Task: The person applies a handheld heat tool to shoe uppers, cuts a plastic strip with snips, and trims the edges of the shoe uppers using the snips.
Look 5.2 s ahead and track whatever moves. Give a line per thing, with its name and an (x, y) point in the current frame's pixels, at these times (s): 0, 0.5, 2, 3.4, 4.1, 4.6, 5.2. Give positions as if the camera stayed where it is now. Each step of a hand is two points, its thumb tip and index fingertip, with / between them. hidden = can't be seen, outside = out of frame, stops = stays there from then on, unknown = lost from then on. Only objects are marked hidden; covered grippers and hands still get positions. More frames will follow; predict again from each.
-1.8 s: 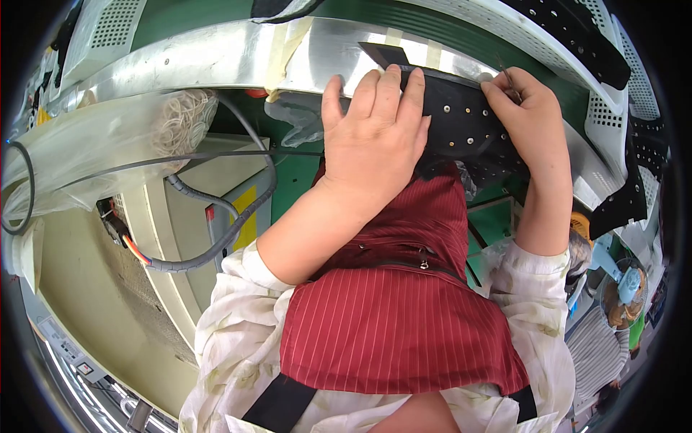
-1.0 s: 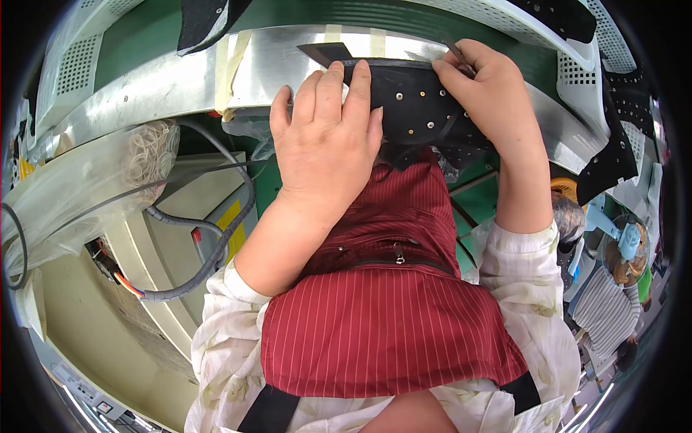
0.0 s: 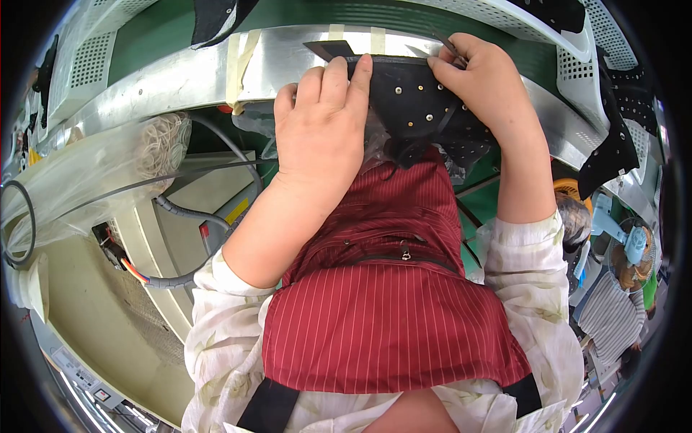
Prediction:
black studded shoe upper: (416, 106) (410, 105) (459, 112) (481, 122) (482, 126) (465, 127) (477, 231)
dark metal thread snips: (453, 51) (452, 52) (510, 68) (523, 72) (510, 66) (522, 80) (573, 182)
long thin black plastic strip: (195, 171) (190, 173) (238, 157) (235, 161) (234, 154) (220, 162) (253, 262)
left hand: (348, 109)/(362, 66) (363, 112)/(368, 83) (425, 107)/(449, 68) (461, 110)/(470, 75) (465, 115)/(475, 76) (473, 82)/(477, 54) (499, 194)/(492, 179)
right hand: (437, 63)/(455, 65) (437, 61)/(453, 63) (494, 72)/(501, 77) (501, 83)/(496, 79) (501, 76)/(504, 64) (500, 79)/(502, 63) (547, 191)/(541, 157)

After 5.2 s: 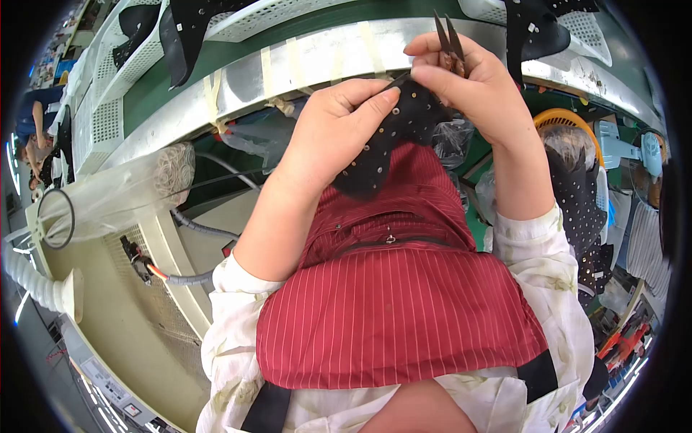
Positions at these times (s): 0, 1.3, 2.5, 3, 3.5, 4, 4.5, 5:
black studded shoe upper: (391, 135) (370, 231) (221, 257) (275, 378) (299, 298) (356, 78) (353, 73) (377, 77)
dark metal thread snips: (451, 48) (452, 193) (597, 187) (598, 321) (497, 191) (469, 52) (446, 39) (472, 56)
long thin black plastic strip: (205, 182) (171, 253) (372, 196) (414, 260) (110, 259) (287, 189) (312, 169) (214, 183)
left hand: (390, 96)/(393, 93) (358, 195)/(371, 180) (116, 272)/(121, 251) (174, 411)/(184, 376) (147, 310)/(173, 286) (258, 58)/(268, 58) (271, 47)/(261, 39) (328, 79)/(311, 49)
right hand: (421, 65)/(411, 49) (406, 211)/(418, 172) (599, 175)/(597, 165) (571, 319)/(569, 310) (460, 207)/(459, 200) (449, 56)/(451, 57) (438, 43)/(445, 44) (450, 55)/(453, 57)

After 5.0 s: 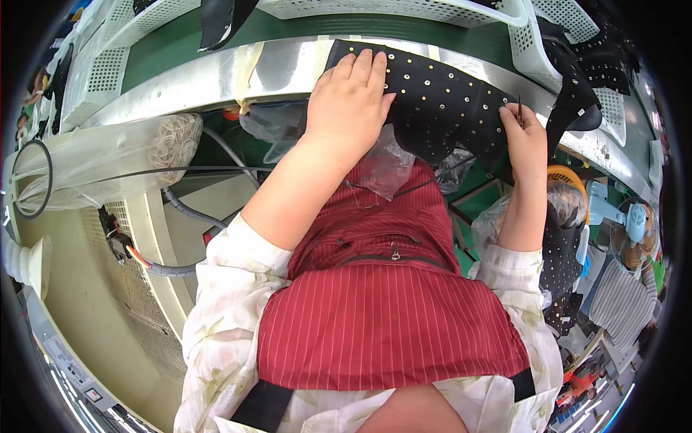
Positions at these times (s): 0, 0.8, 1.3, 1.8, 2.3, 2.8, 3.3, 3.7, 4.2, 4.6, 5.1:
black studded shoe upper: (432, 106) (430, 104) (402, 92) (399, 91) (403, 96) (409, 91) (409, 96) (410, 97) (411, 96) (414, 97) (416, 97)
dark metal thread snips: (519, 114) (440, 55) (370, 23) (366, 31) (368, 32) (430, 40) (421, 48) (420, 49) (426, 53) (466, 68) (457, 66)
long thin black plastic strip: (222, 169) (518, 312) (223, 168) (217, 167) (218, 168) (225, 174) (231, 164) (241, 153) (242, 161) (256, 155) (260, 151)
left hand: (387, 93)/(380, 56) (391, 91)/(380, 57) (385, 95)/(364, 53) (379, 97)/(362, 57) (382, 98)/(362, 57) (382, 99)/(359, 56) (388, 92)/(360, 48) (393, 95)/(385, 52) (377, 105)/(392, 55) (376, 109)/(397, 53) (377, 108)/(408, 59)
right hand: (501, 107)/(500, 107) (565, 378)/(557, 381) (352, 36)/(356, 38) (356, 42)/(361, 45) (357, 42)/(365, 45) (410, 52)/(419, 58) (411, 52)/(420, 56) (413, 52)/(419, 55) (420, 61)/(432, 59) (451, 70)/(459, 74) (453, 70)/(458, 72)

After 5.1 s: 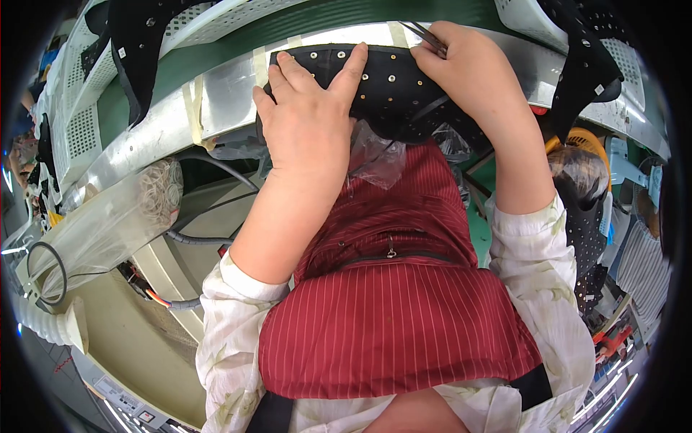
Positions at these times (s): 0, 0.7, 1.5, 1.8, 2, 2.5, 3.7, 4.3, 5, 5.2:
black studded shoe upper: (384, 92) (393, 97) (380, 99) (381, 99) (397, 98) (321, 102) (336, 101) (360, 101) (368, 96) (369, 96)
dark metal thread snips: (429, 40) (427, 37) (429, 36) (427, 36) (426, 36) (461, 71) (487, 58) (514, 82) (526, 77) (522, 75)
long thin black plastic strip: (222, 204) (219, 218) (219, 216) (215, 219) (226, 214) (239, 209) (260, 187) (278, 191) (287, 182) (290, 179)
left hand: (343, 113)/(362, 49) (385, 99)/(344, 49) (354, 114)/(322, 52) (357, 116)/(306, 53) (395, 111)/(359, 47) (409, 120)/(411, 56) (405, 98)/(453, 58) (437, 101)/(457, 60) (440, 106)/(451, 66) (439, 106)/(449, 65)
right hand: (424, 49)/(433, 47) (424, 49)/(432, 46) (423, 49)/(431, 46) (422, 49)/(428, 44) (423, 49)/(429, 44) (452, 85)/(457, 72) (476, 64)/(481, 63) (492, 90)/(494, 88) (505, 73)/(507, 73) (504, 71)/(508, 73)

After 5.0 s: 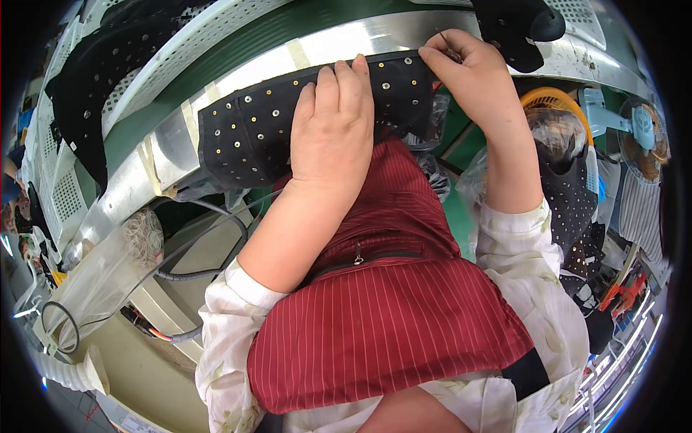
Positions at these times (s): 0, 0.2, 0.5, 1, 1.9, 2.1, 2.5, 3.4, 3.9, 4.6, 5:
black studded shoe upper: (283, 121) (284, 120) (284, 120) (291, 119) (377, 115) (379, 147) (368, 294) (344, 368) (342, 368) (340, 353) (206, 380)
dark metal thread snips: (450, 50) (445, 49) (429, 42) (437, 44) (454, 68) (450, 91) (431, 259) (337, 366) (335, 358) (367, 345) (526, 320)
long thin black plastic strip: (227, 219) (229, 215) (226, 219) (227, 227) (192, 248) (188, 281) (195, 348) (208, 387) (208, 383) (192, 379) (135, 356)
left hand: (358, 109)/(358, 66) (357, 109)/(356, 65) (356, 116)/(367, 59) (365, 96)/(401, 54) (384, 74)/(374, 52) (365, 124)/(362, 98) (314, 277)/(314, 253) (302, 365)/(305, 350) (309, 372)/(310, 355) (303, 354)/(305, 331) (149, 383)/(149, 366)
right hand: (424, 53)/(428, 52) (422, 51)/(431, 51) (424, 52)/(430, 49) (427, 52)/(434, 49) (428, 67)/(428, 64) (414, 95)/(414, 87) (378, 281)/(370, 239) (342, 370)/(351, 365) (347, 366)/(355, 356) (318, 346)/(314, 335) (482, 319)/(479, 307)

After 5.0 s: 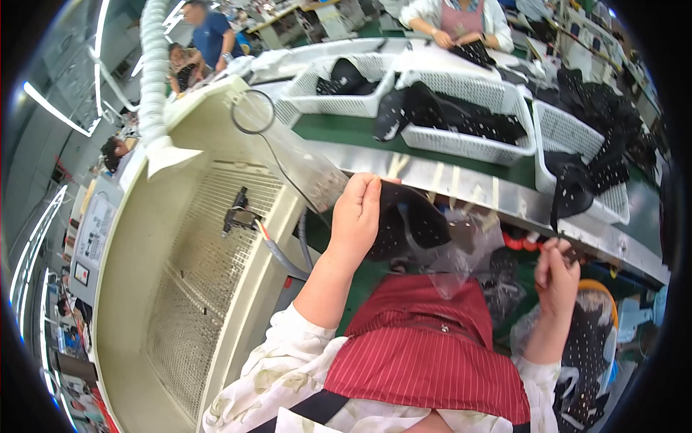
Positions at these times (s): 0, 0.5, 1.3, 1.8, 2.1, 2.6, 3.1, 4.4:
black studded shoe upper: (405, 222) (374, 236) (463, 250) (466, 201) (466, 200) (475, 201) (463, 219) (456, 194)
dark metal thread snips: (567, 253) (622, 296) (528, 286) (515, 198) (508, 193) (517, 197) hidden (452, 163)
long thin black plastic strip: (297, 189) (270, 140) (337, 198) (323, 177) (373, 189) (375, 190) (522, 310) (355, 191)
left hand: (378, 181)/(383, 183) (337, 172)/(336, 177) (436, 193)/(442, 203) (436, 164)/(435, 175) (438, 160)/(433, 167) (456, 201)/(459, 182) (457, 199)/(460, 183) (436, 197)/(434, 175)
right hand: (550, 248)/(548, 246) (624, 283)/(624, 276) (512, 282)/(512, 277) (508, 198)/(512, 202) (501, 195)/(506, 197) (505, 192)/(509, 193) (630, 340)/(630, 345) (443, 168)/(445, 174)

